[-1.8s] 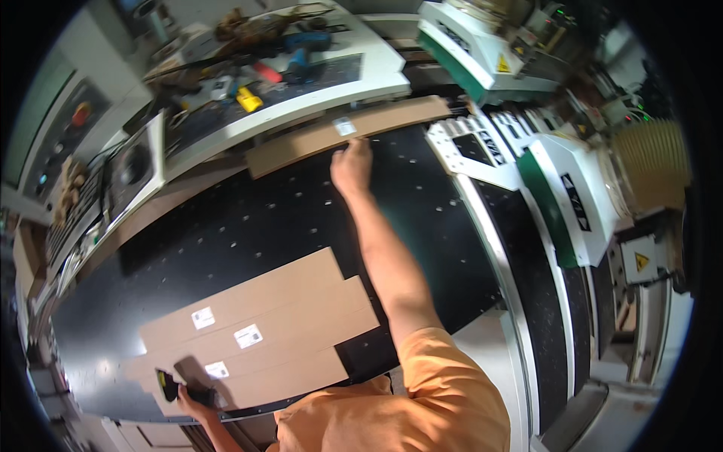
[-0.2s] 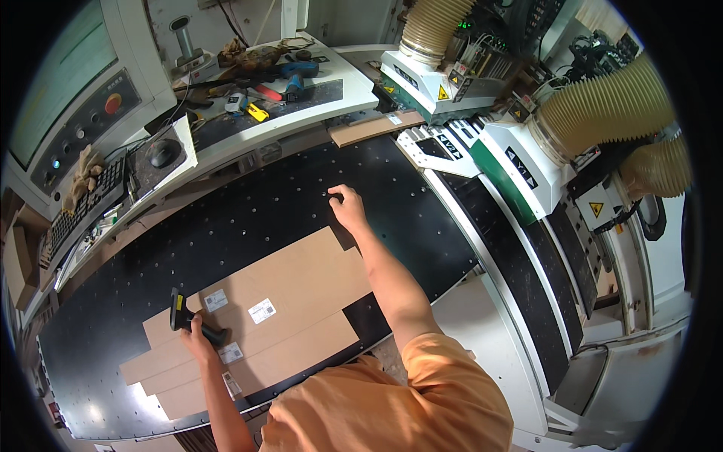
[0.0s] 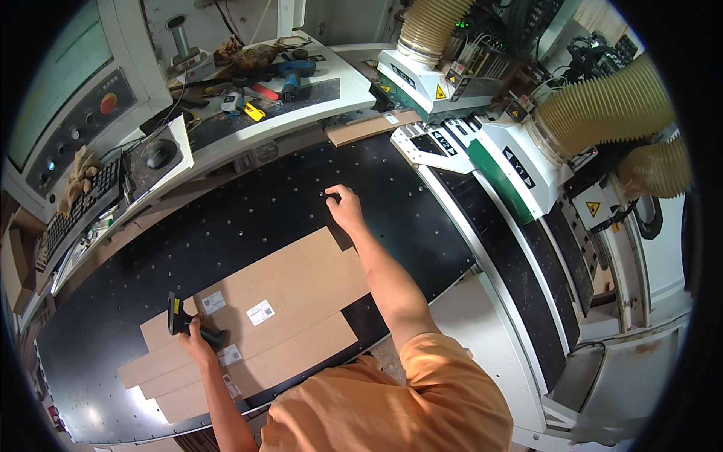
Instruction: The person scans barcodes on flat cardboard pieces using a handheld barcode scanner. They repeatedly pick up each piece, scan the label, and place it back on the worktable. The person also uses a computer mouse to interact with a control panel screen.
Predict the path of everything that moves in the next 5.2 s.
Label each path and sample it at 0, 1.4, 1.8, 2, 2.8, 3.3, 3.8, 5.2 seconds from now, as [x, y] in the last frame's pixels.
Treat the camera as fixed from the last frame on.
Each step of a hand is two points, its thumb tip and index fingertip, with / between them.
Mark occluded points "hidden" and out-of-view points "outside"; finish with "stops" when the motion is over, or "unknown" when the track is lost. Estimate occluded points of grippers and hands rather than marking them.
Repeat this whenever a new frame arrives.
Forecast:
black handheld barcode scanner: [183, 320] [194, 317] [196, 311] [198, 311] [205, 310] stops
left hand: [194, 319]/[198, 316] [205, 315]/[207, 316] [209, 314]/[212, 314] [211, 314]/[213, 315] [217, 314]/[220, 314] stops
right hand: [330, 199]/[330, 191] [337, 197]/[335, 190] [338, 198]/[337, 191] [335, 197]/[334, 191] [166, 160]/[162, 140] stops

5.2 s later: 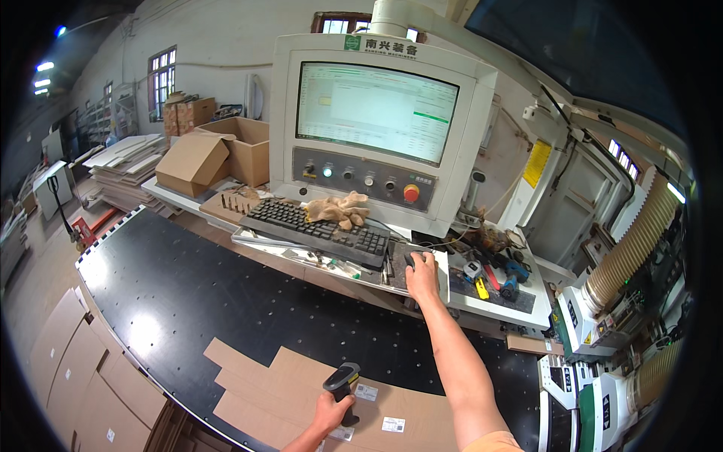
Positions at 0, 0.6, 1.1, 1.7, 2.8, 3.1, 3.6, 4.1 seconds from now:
black handheld barcode scanner: [342, 385] [339, 384] [338, 386] [328, 382] [340, 387] stops
right hand: [409, 268]/[414, 254] [408, 268]/[413, 254] [407, 268]/[414, 254] [402, 266]/[405, 256] [407, 268]/[412, 253] [408, 267]/[414, 253] [415, 207]/[431, 209] [401, 195]/[411, 185]

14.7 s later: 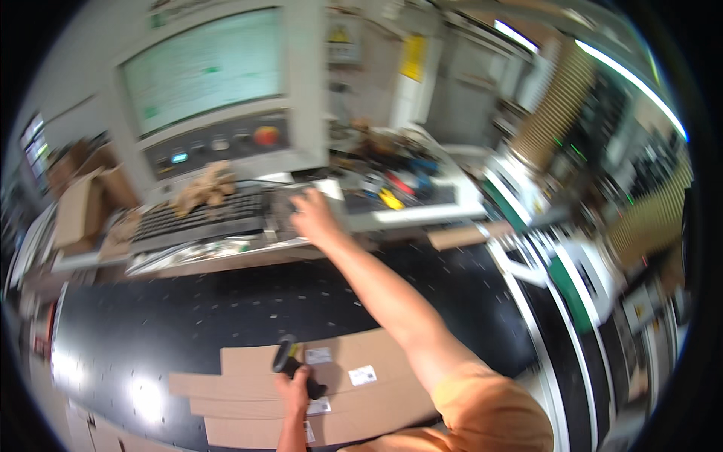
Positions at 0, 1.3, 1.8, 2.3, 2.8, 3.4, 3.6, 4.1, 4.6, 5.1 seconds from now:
black handheld barcode scanner: [290, 363] [293, 359] [295, 359] [296, 359] [281, 361] [281, 361] [286, 364] [291, 361] [276, 362] [248, 364]
left hand: [304, 368]/[303, 365] [309, 367]/[308, 370] [310, 365]/[308, 370] [310, 366]/[308, 369] [297, 367]/[296, 365] [296, 367]/[297, 366] [301, 369]/[300, 368] [307, 368]/[306, 370] [288, 366]/[289, 365] [254, 364]/[262, 373]
right hand: [298, 217]/[295, 199] [303, 214]/[301, 196] [302, 215]/[298, 197] [302, 215]/[299, 198] [291, 218]/[288, 204] [292, 217]/[290, 205] [290, 220]/[288, 203] [300, 217]/[297, 199] [349, 243]/[357, 218] [499, 278]/[512, 266]

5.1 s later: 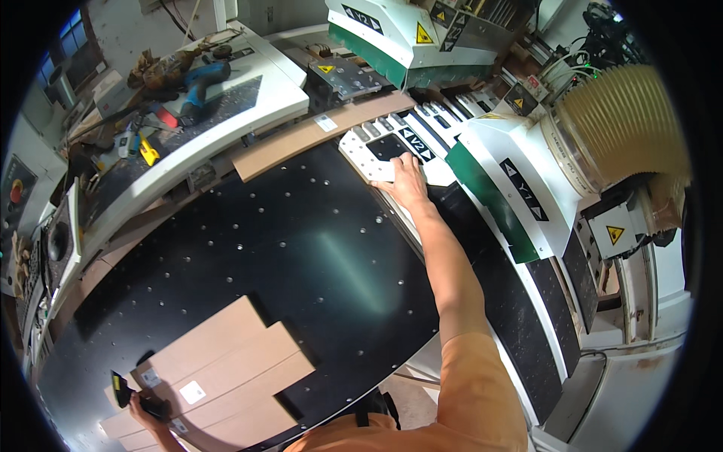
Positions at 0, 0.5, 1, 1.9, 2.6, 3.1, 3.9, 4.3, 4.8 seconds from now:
black handheld barcode scanner: [128, 394] [135, 395] [141, 380] [143, 380] [109, 386] [114, 384] [130, 395] [130, 389] [130, 381]
narrow brown board with label: [322, 127] [322, 127] [322, 127] [322, 127] [322, 127] [322, 127] [322, 127] [325, 131] [299, 179]
white sliding plate marked V2: [393, 150] [386, 152] [369, 175] [369, 175] [404, 171] [425, 187] [438, 195] stops
left hand: [131, 392]/[144, 395] [139, 396]/[148, 398] [151, 382]/[155, 380] [150, 379]/[154, 378] [108, 384]/[117, 390] [113, 380]/[122, 383] [135, 395]/[146, 400] [137, 390]/[140, 390] [132, 387]/[143, 395]
right hand: [375, 184]/[394, 162] [375, 181]/[391, 163] [81, 200]/[102, 187] [151, 191]/[167, 179] [373, 180]/[395, 158] [397, 208]/[417, 188] [358, 182]/[358, 158] [325, 145]/[314, 128] [289, 209]/[266, 183]

